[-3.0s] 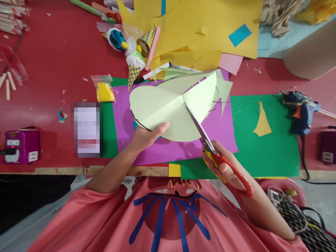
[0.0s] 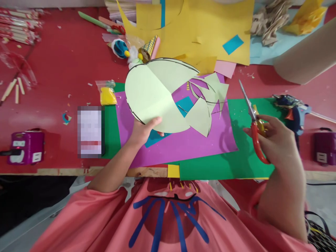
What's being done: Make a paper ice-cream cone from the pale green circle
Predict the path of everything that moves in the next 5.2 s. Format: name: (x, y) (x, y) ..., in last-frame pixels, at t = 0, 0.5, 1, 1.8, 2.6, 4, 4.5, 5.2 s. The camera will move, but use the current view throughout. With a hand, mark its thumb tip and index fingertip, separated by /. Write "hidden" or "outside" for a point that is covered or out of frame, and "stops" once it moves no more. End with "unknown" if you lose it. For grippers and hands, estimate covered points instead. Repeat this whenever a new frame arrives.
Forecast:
pale green paper circle: (156, 97) (181, 120) (202, 92) (218, 68) stops
pale green quarter-circle paper piece: (200, 117) (200, 117) (200, 117) (200, 117) (197, 122) (191, 119) stops
blue paper strip: (176, 114) (176, 114) (176, 114) (159, 115) (165, 101) stops
purple paper sheet: (176, 139) (176, 139) (176, 139) (176, 139) (173, 122) (174, 119) stops
left hand: (162, 119)/(161, 117) (169, 136)/(170, 127) (166, 122)/(176, 114) (172, 132)/(177, 114) (186, 149)/(188, 126) (147, 163)/(150, 163) (146, 162)/(153, 158) (151, 162)/(155, 159)

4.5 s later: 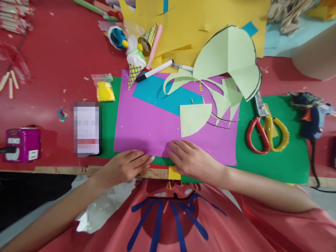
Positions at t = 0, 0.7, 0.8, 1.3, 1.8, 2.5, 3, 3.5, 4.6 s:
pale green quarter-circle paper piece: (194, 118) (194, 118) (194, 118) (194, 118) (194, 118) (192, 118) (196, 118) (196, 117) (182, 120)
white marker with blue end: (183, 67) (183, 67) (183, 67) (183, 67) (183, 67) (183, 67) (182, 67) (274, 29) (226, 112)
dark green paper sheet: (109, 128) (108, 128) (109, 128) (108, 143) (107, 158) (109, 147) stops
left hand: (145, 163)/(152, 159) (150, 164)/(155, 160) (151, 162)/(155, 158) (154, 174)/(159, 171) (155, 192)/(161, 187) (193, 143)/(200, 132) (192, 144)/(199, 133) (192, 144)/(200, 132) (171, 128)/(178, 117)
right hand: (175, 159)/(170, 153) (173, 160)/(165, 150) (173, 159)/(166, 150) (171, 171)/(167, 153) (174, 171)/(167, 155) (203, 112)/(195, 106) (187, 66)/(186, 65) outside (226, 99)/(218, 106)

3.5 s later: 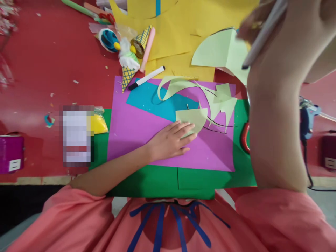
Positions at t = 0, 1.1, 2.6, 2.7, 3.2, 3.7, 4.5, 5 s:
pale green quarter-circle paper piece: (192, 120) (177, 123) (184, 130) (185, 130) (185, 129) (191, 135) (191, 142) (192, 134)
white marker with blue end: (265, 34) (221, 115) (216, 115) (215, 115) (234, 105) (252, 90) (202, 134) (220, 126)
left hand: (188, 147)/(196, 135) (166, 132)/(173, 121) (171, 147)/(186, 140) (171, 148)/(186, 140) (178, 156)/(188, 146) (180, 162)/(189, 149) (181, 158)/(189, 149) (181, 155)/(188, 145)
right hand: outside (221, 102)/(213, 108) (206, 117)/(204, 113) (206, 117)/(203, 111) (234, 106)/(241, 84) (236, 109)/(225, 103) (190, 132)/(187, 129) (204, 122)/(198, 116)

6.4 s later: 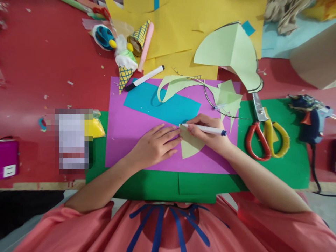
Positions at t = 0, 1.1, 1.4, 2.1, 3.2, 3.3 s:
white marker with blue end: (204, 129) (206, 132) (206, 133) (207, 146) (208, 162) (209, 161)
right hand: (188, 125)/(187, 126) (189, 130)/(192, 135) (189, 132)/(193, 138) (189, 143)/(192, 147) (191, 157)/(195, 163) (190, 158)/(195, 164)

